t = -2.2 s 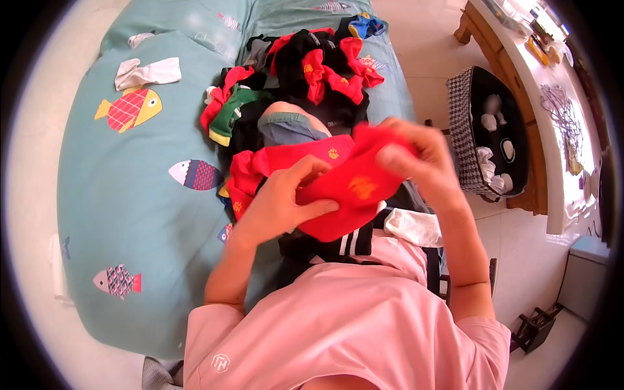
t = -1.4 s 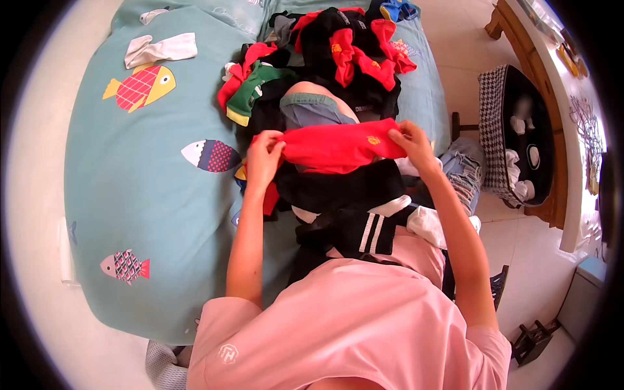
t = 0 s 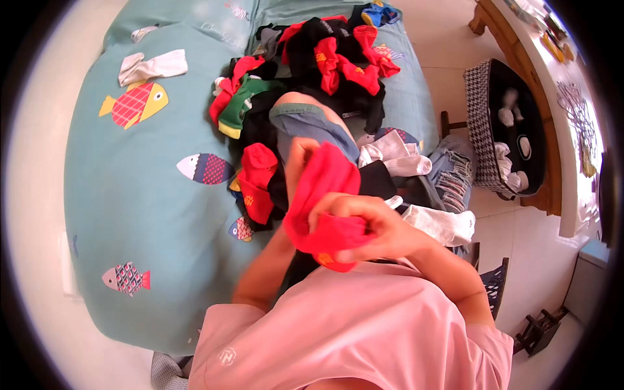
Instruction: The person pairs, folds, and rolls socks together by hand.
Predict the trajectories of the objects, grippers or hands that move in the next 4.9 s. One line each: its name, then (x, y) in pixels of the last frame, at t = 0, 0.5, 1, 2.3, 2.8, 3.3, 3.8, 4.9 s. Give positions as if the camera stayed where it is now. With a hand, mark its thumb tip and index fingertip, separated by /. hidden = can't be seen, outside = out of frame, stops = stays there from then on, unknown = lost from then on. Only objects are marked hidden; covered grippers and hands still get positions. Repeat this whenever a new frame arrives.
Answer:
pair of red socks with gold emblem: (324, 205) (350, 202) (320, 209) (345, 180) (365, 151) (336, 160) (349, 150) (512, 103)
left hand: (326, 161)/(318, 153) (329, 172)/(324, 154) (303, 159)/(296, 153) (346, 184)/(341, 143) (340, 183)/(333, 122) (336, 166)/(328, 135) (352, 178)/(356, 143) (314, 152)/(321, 143)
right hand: (338, 259)/(340, 231) (384, 257)/(399, 231) (364, 273)/(359, 270) (360, 196)/(368, 176) (366, 173)/(386, 152) (359, 208)/(365, 179) (368, 177)/(388, 157) (510, 120)/(517, 110)

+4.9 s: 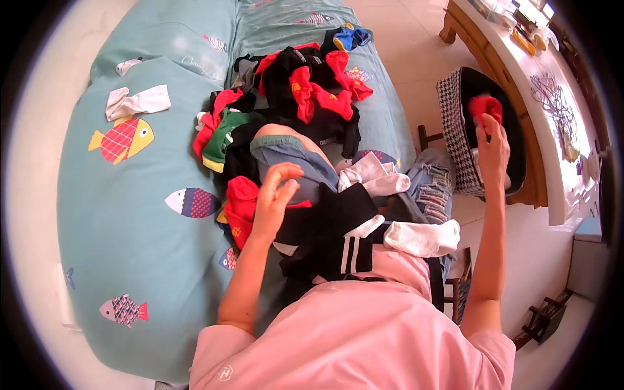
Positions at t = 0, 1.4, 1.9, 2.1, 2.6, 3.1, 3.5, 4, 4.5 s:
pair of red socks with gold emblem: (485, 107) (507, 124) stops
red sock with gold character: (301, 93) (293, 159) (300, 200) stops
red sock with gold character: (346, 76) (346, 76) (346, 76) (346, 76) (346, 76) (335, 65) (317, 173) (287, 207) (282, 224)
left hand: (293, 182)/(299, 173) (308, 181)/(292, 142) (278, 220)/(281, 206) (321, 231)/(326, 205) (304, 177)/(309, 162) (291, 168)/(293, 158) (278, 145)/(307, 125) (248, 206)/(241, 194) (229, 231)/(228, 224)
right hand: (482, 126)/(487, 115) (296, 142)/(283, 132) (369, 177)/(361, 176) (349, 172)/(355, 165) (343, 173)/(352, 165) (350, 88)/(352, 89) (366, 191)/(368, 167) (358, 225)/(352, 216) (350, 217)/(346, 209)

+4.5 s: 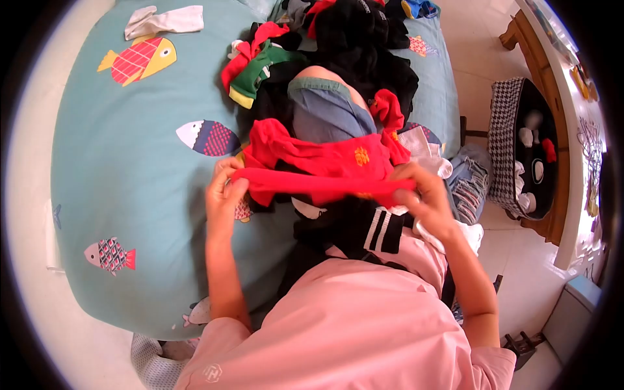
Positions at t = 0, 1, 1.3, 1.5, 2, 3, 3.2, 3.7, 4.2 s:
red sock with gold character: (331, 158) (331, 158) (328, 162) (328, 161) (333, 192) (393, 227) (409, 243) (408, 241) (406, 201)
red sock with gold character: (322, 185) (330, 212) (329, 161) (328, 162) (332, 199) (422, 246) (452, 266) (456, 260) (447, 218)
left hand: (247, 178)/(248, 169) (239, 184)/(251, 192) (274, 140)/(272, 139) (288, 154)/(283, 131) (261, 176)/(254, 192) (380, 204)/(371, 180) (375, 238)/(389, 201) (387, 253)/(400, 197) (352, 196)/(373, 151)
right hand: (395, 194)/(394, 184) (393, 198)/(389, 192) (379, 156)/(388, 144) (373, 151)/(383, 135) (409, 220)/(419, 231) (445, 225)/(425, 198) (460, 250)/(443, 221) (431, 259)/(433, 241) (451, 201)/(448, 180)

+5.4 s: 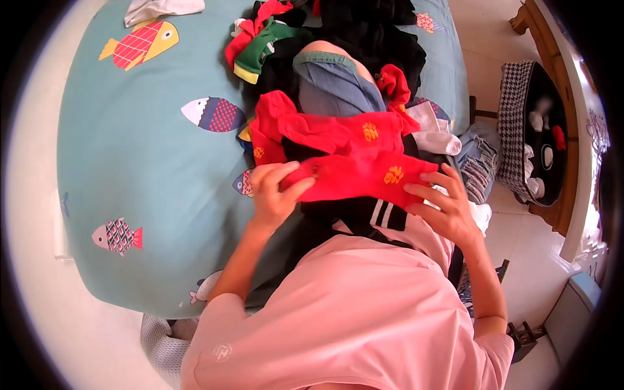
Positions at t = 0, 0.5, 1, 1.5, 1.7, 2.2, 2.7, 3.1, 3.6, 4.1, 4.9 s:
red sock with gold character: (341, 133) (341, 133) (344, 142) (365, 182) (366, 181) (372, 146) (352, 141) (408, 177) (413, 172) (438, 155) (426, 118)
red sock with gold character: (356, 178) (358, 185) (346, 141) (366, 182) (367, 181) (376, 147) (359, 143) (428, 200) (427, 188) (454, 166) (437, 122)
left hand: (298, 184)/(310, 179) (302, 190)/(296, 180) (290, 127)/(285, 121) (263, 164)/(258, 181) (278, 146)/(266, 143) (285, 131)/(298, 123) (331, 133)/(324, 113) (370, 119)/(397, 80) (398, 146)/(412, 114) (416, 186)/(415, 106) (396, 141)/(395, 75)
right hand: (420, 211)/(417, 207) (423, 198)/(424, 192) (394, 142)/(400, 133) (460, 202)/(471, 215) (450, 196)/(464, 192) (447, 134)/(434, 126) (346, 146)/(344, 114) (445, 141)/(430, 110) (449, 142)/(447, 111) (443, 150)/(449, 107) (431, 157)/(442, 140)

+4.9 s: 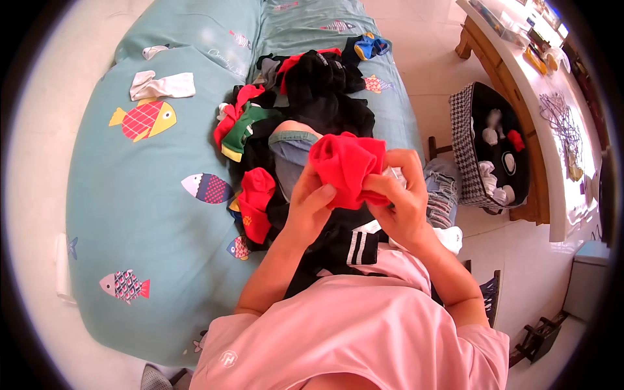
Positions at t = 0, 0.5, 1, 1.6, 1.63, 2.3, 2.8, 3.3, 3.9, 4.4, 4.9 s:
red sock with gold character: (347, 169) (331, 176) (334, 177) (333, 171) (333, 171) (346, 199) (508, 144) stops
red sock with gold character: (347, 169) (331, 176) (334, 177) (333, 171) (333, 171) (346, 199) (508, 144) stops
red sock with gold character: (351, 149) (351, 149) (351, 149) (351, 149) (351, 149) (351, 149) (351, 149) (335, 165) (322, 178) (318, 192) (315, 194)
left hand: (333, 188)/(334, 144) (344, 182)/(338, 148) (338, 183)/(331, 148) (329, 175)/(336, 154) (327, 173)/(335, 153) (338, 183)/(356, 181) (322, 163)/(323, 155) (328, 163)/(315, 133) (285, 176)/(280, 175) (257, 195)/(260, 191) (283, 198)/(278, 193)
right hand: (368, 194)/(364, 179) (350, 200)/(350, 192) (355, 194)/(365, 177) (361, 182)/(363, 178) (368, 177)/(366, 174) (377, 169)/(371, 172) (468, 153)/(472, 137) (338, 156)/(339, 151) (362, 173)/(361, 170) (369, 187)/(368, 182) (345, 205)/(341, 202)

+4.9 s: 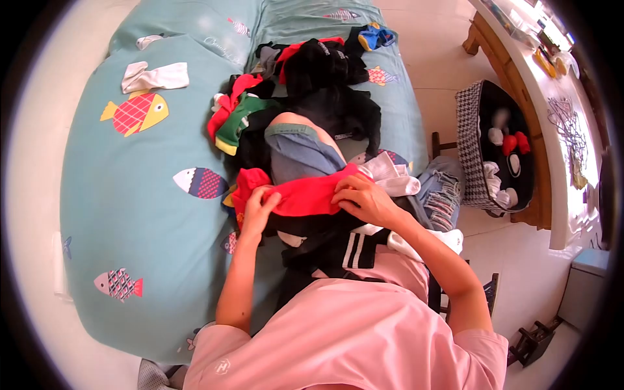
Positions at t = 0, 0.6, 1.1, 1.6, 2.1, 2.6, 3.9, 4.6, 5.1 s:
red sock with round gold emblem: (290, 52) (290, 52) (277, 56) (265, 83) (345, 242) (346, 243) (318, 186) (334, 180) (334, 180)
bunch of red and white socks: hidden (300, 54) (300, 54) (300, 54) (300, 54) (300, 54) (300, 54) (297, 100) (291, 150)
black sock with white stripes: (325, 55) (299, 53) (338, 70) stops
left hand: (278, 195)/(274, 189) (267, 179)/(275, 181) (266, 174)/(270, 181) (270, 177)/(267, 177) (320, 254)/(322, 240) (302, 250)/(299, 230) (298, 83)/(295, 72) (274, 99)/(287, 90) (273, 136)/(280, 129)
right hand: (343, 205)/(339, 202) (309, 61)/(305, 44) (280, 47)/(282, 46) (281, 65)/(275, 57) (369, 232)/(371, 237) (381, 252)/(373, 232) (367, 183)/(366, 161) (378, 148)/(370, 144) (346, 106)/(327, 96)

